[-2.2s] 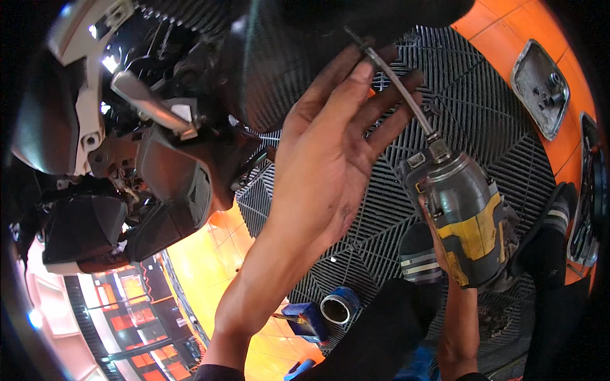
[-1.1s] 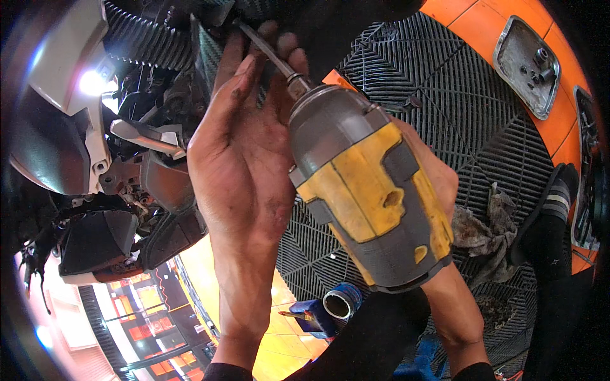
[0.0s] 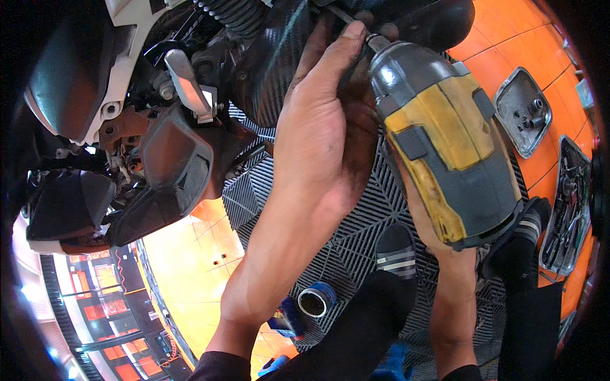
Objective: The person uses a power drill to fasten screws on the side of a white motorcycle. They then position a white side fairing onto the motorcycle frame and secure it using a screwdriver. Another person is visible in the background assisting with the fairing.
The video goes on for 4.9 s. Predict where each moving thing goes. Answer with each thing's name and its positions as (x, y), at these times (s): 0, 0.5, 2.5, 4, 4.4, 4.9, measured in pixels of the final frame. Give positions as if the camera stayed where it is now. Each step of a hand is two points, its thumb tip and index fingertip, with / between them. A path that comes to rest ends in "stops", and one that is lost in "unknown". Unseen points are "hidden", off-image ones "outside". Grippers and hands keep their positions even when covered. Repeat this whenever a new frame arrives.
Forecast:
yellow and grey cordless drill: (440, 143) (434, 131) (459, 219) (459, 224) stops
left hand: (341, 33)/(363, 25) (352, 30)/(361, 22) (451, 168)/(450, 166) (447, 166)/(445, 167) (448, 167)/(448, 167) (452, 168)/(448, 167)
right hand: (409, 172)/(415, 138) (406, 160)/(418, 123) (533, 108)/(535, 108) outside outside outside

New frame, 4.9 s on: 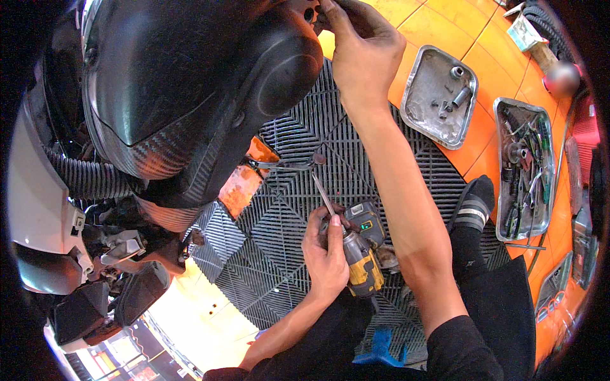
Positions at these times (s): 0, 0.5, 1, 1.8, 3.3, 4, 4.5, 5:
yellow and grey cordless drill: (360, 262) (360, 262) (360, 262) (364, 263) (359, 258) (358, 261) (357, 251) (394, 256)
left hand: (337, 218)/(338, 212) (331, 215)/(332, 211) (333, 216)/(338, 208) (335, 217)/(340, 211) (328, 211)/(333, 207) (328, 213)/(334, 208) (338, 209)/(340, 197) (300, 159)/(339, 176)
right hand: (327, 3)/(327, 1) outside/(314, 3) (451, 79)/(452, 75) (344, 70)/(341, 55) (244, 80)/(253, 55) (392, 45)/(384, 24) (355, 260)/(363, 221) (352, 234)/(379, 214)

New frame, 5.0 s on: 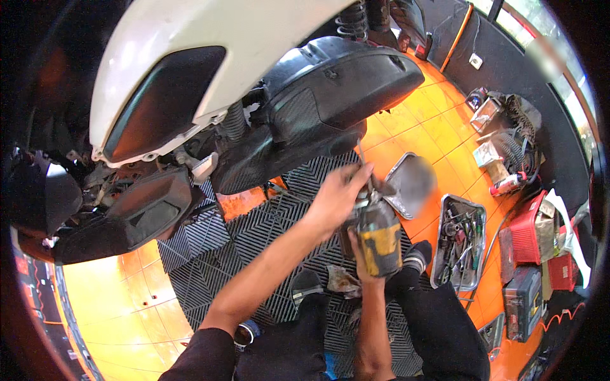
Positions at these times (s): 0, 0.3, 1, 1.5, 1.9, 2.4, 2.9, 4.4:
yellow and grey cordless drill: (378, 236) (393, 176) (408, 154) (400, 151) (390, 145) (425, 150) (436, 136) (440, 121)
left hand: (367, 167)/(371, 182) (369, 106)/(377, 108) (366, 91)/(380, 100) (360, 83)/(375, 98) (357, 76)/(372, 89) (416, 94)/(419, 106) (417, 85)/(420, 96) (416, 74)/(422, 87)
right hand: (347, 233)/(367, 222) (364, 184)/(381, 168) (378, 169)/(391, 160) (370, 163)/(384, 152) (370, 159)/(381, 143) (397, 153)/(408, 145) (410, 140)/(415, 135) (419, 134)/(426, 122)

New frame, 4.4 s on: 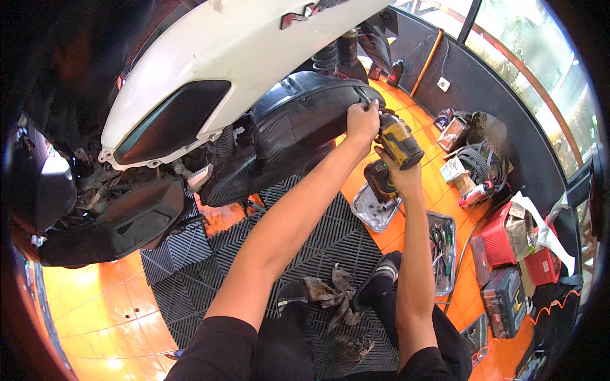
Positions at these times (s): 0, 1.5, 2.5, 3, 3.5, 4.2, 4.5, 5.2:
yellow and grey cordless drill: (398, 141) (332, 201) (329, 184) (369, 205) (372, 192) (382, 180) (376, 201) (354, 237)
left hand: (378, 102)/(383, 113) (312, 148)/(318, 150) (312, 144)/(322, 149) (359, 160)/(362, 159) (357, 151)/(361, 151) (359, 142)/(363, 142) (363, 161)/(360, 162) (346, 204)/(344, 202)
right hand: (380, 153)/(387, 143) (313, 209)/(326, 187) (320, 197)/(332, 175) (347, 207)/(354, 203) (350, 196)/(358, 192) (361, 187)/(370, 179) (355, 205)/(365, 197) (354, 260)/(375, 226)

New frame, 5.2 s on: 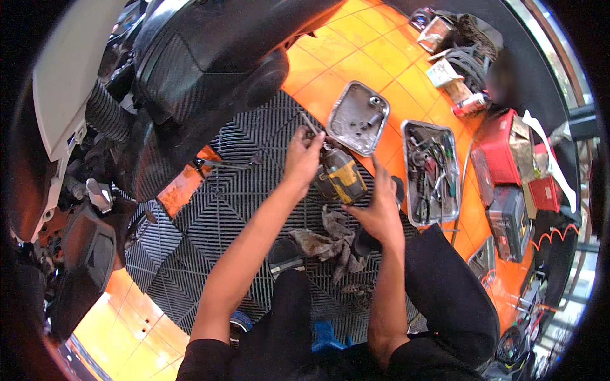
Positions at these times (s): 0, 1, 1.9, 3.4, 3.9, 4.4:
yellow and grey cordless drill: (341, 175) (414, 173) (420, 158) (428, 174) (439, 185) (439, 185)
left hand: (321, 133)/(318, 129) (243, 254)/(250, 252) (239, 283)/(243, 280) (210, 298)/(215, 291) (135, 314)/(135, 297) outside
right hand: (347, 205)/(367, 157) (402, 136)/(414, 122) (412, 118)/(421, 108) (420, 145)/(425, 116) (382, 206)/(379, 188) (350, 228)/(349, 212)

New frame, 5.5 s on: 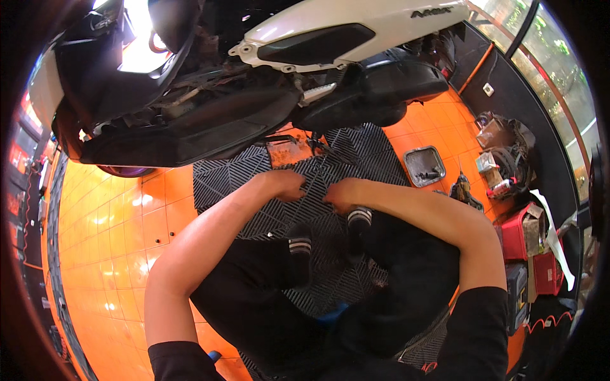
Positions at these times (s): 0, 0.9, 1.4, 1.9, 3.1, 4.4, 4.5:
left hand: (303, 196)/(299, 185) (305, 209)/(298, 202) (307, 213)/(303, 201) (312, 212)/(307, 205) (326, 199)/(324, 195) (321, 194)/(318, 190) (321, 194)/(318, 190)
right hand: (339, 210)/(330, 201) (335, 207)/(332, 202) (340, 203)/(337, 200) (392, 86)/(405, 64) (363, 119)/(371, 107) (349, 180)/(342, 179) (350, 181)/(342, 179)

